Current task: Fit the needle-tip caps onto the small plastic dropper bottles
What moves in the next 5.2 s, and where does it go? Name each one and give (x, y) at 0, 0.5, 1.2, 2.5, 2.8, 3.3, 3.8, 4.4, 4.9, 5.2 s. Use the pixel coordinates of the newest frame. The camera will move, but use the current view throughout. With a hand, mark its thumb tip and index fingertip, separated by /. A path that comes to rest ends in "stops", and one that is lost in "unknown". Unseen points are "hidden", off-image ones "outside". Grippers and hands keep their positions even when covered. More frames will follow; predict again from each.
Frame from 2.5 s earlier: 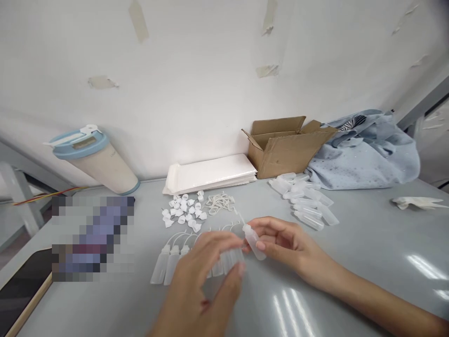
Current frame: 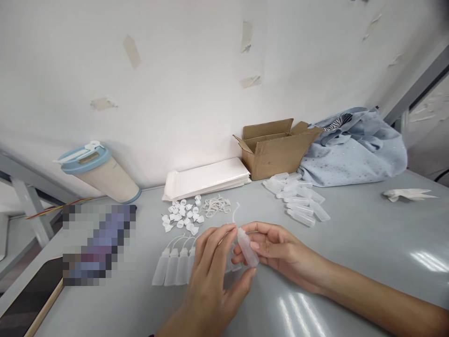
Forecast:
translucent dropper bottle: hidden hidden hidden hidden hidden hidden hidden (281, 221) (257, 238) (255, 239)
thin white tethered needle-tip cap: hidden hidden hidden hidden hidden hidden hidden (204, 215) (233, 230) (236, 231)
left hand: (242, 259)/(241, 232) (241, 258)/(245, 238) (235, 259)/(246, 238) (236, 263)/(237, 236) (243, 264)/(235, 234) (226, 237)/(220, 215) (211, 205)/(215, 212) (203, 215)/(202, 218) (221, 235)/(225, 242) (226, 241)/(230, 247)
right hand: (250, 244)/(238, 235) (246, 257)/(234, 240) (243, 249)/(236, 242) (249, 249)/(240, 237) (249, 266)/(240, 233) (258, 236)/(251, 218) (309, 218)/(294, 213) (290, 225)/(285, 228) (259, 242)/(248, 236) (257, 245)/(244, 233)

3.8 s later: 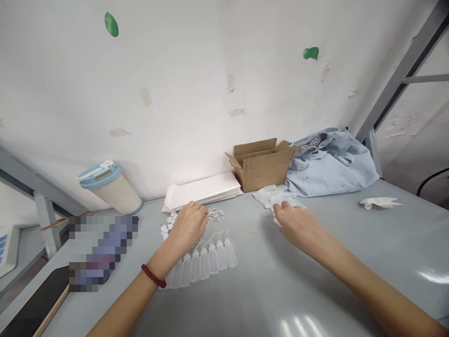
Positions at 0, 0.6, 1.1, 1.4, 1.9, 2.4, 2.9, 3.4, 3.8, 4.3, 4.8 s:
translucent dropper bottle: hidden (268, 229) (242, 242) (239, 242) (236, 250) (235, 254) (233, 254) (237, 243) (239, 248) (240, 247) (238, 250)
thin white tethered needle-tip cap: hidden (198, 222) (222, 235) (224, 235) (219, 245) (218, 247) (218, 249) (235, 217) (234, 219) (233, 222) (232, 229)
left hand: (206, 215)/(209, 221) (197, 222)/(196, 225) (212, 239)/(215, 245) (215, 245)/(219, 250) (225, 250)/(228, 257) (226, 252)/(228, 259) (226, 249)/(222, 262) (235, 267)/(236, 237) (238, 256)/(239, 232) (236, 257)/(241, 235) (236, 260)/(241, 243)
right hand: (292, 225)/(280, 221) (275, 232)/(272, 235) (244, 246)/(236, 241) (243, 248)/(232, 237) (239, 258)/(225, 246) (239, 263)/(226, 251) (240, 259)/(226, 250) (239, 246)/(230, 236) (242, 246)/(230, 238) (241, 240)/(236, 248) (241, 243)/(236, 249)

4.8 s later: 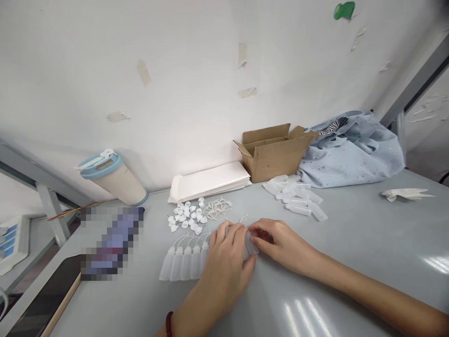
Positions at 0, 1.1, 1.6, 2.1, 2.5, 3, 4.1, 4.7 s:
translucent dropper bottle: hidden hidden hidden (288, 211) (261, 230) (257, 241) (256, 248) (256, 250)
thin white tethered needle-tip cap: hidden hidden hidden (216, 210) (237, 217) (249, 224) (245, 236) (231, 232)
left hand: (248, 253)/(253, 236) (226, 225)/(225, 218) (218, 222)/(217, 212) (215, 219)/(220, 216) (238, 234)/(237, 233) (249, 243)/(249, 237) (251, 253)/(254, 253) (242, 248)/(246, 245)
right hand: (253, 236)/(247, 241) (260, 224)/(255, 225) (293, 201)/(283, 197) (296, 212)/(290, 214) (259, 233)/(249, 226) (259, 241)/(245, 237) (260, 250)/(245, 253) (255, 255)/(245, 236)

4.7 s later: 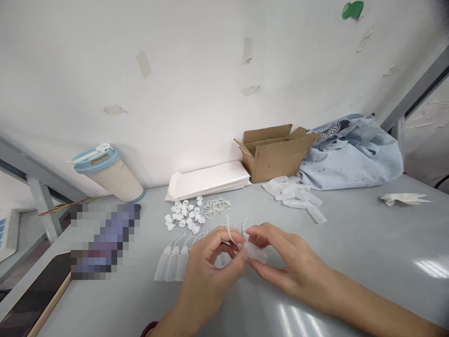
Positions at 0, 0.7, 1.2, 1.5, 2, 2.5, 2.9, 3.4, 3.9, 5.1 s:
translucent dropper bottle: (255, 252) (253, 249) (253, 254) (253, 249) (257, 241) (262, 244) (260, 244) stops
thin white tethered needle-tip cap: (230, 232) (227, 227) (234, 227) (231, 226) (246, 212) (252, 218) stops
left hand: (241, 249)/(245, 246) (240, 238)/(243, 238) (244, 241)/(242, 229) (242, 239)/(239, 222) (257, 256)/(255, 230) (261, 255)/(260, 230) (258, 259)/(256, 231) (253, 263)/(255, 234) (235, 235)/(233, 221) (201, 215)/(209, 208)
right hand: (255, 257)/(245, 237) (252, 260)/(244, 232) (250, 265)/(237, 238) (251, 258)/(239, 234) (252, 242)/(246, 228) (264, 230)/(274, 250) (261, 232)/(264, 245) (256, 232)/(253, 236) (262, 219)/(260, 223) (282, 195)/(273, 193)

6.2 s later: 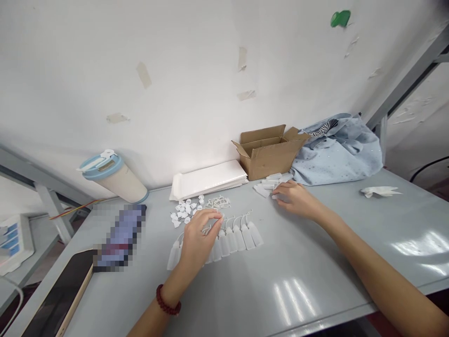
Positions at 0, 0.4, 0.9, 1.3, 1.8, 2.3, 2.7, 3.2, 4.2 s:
translucent dropper bottle: (279, 197) (262, 202) (245, 229) (246, 229) (247, 232) (254, 227) (260, 227) (264, 233) (263, 233)
thin white tethered needle-tip cap: (223, 216) (228, 219) (229, 215) (228, 216) (232, 226) (240, 205) (250, 207) (250, 209) (252, 214)
left hand: (221, 219)/(223, 220) (227, 222)/(223, 218) (237, 231)/(240, 231) (236, 230)/(242, 232) (241, 231)/(246, 228) (247, 237)/(251, 221) (258, 233)/(259, 218) (261, 243)/(263, 226) (221, 214)/(231, 213)
right hand: (279, 198)/(272, 197) (262, 205)/(256, 198) (247, 236)/(240, 221) (247, 236)/(239, 226) (248, 239)/(236, 228) (247, 225)/(248, 219) (254, 220)/(256, 221) (268, 226)/(262, 230) (257, 207)/(250, 203)

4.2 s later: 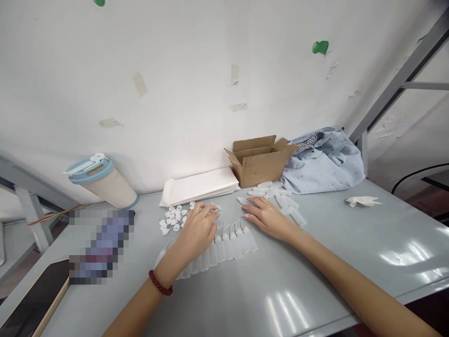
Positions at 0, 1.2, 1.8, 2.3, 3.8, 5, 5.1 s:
translucent dropper bottle: (243, 201) (245, 218) (244, 217) (244, 220) (243, 237) (262, 235) (262, 235)
thin white tethered needle-tip cap: hidden (212, 201) (223, 206) (229, 210) (231, 226) (254, 216) (254, 216)
left hand: (212, 221)/(222, 220) (202, 210)/(211, 194) (197, 211)/(218, 199) (201, 214)/(224, 204) (236, 231)/(235, 223) (262, 245)/(255, 229) (260, 245)/(254, 230)
right hand: (247, 215)/(242, 210) (244, 221)/(247, 218) (244, 221)/(244, 212) (245, 224)/(242, 213) (241, 243)/(232, 228) (262, 223)/(262, 233) (261, 226)/(260, 234)

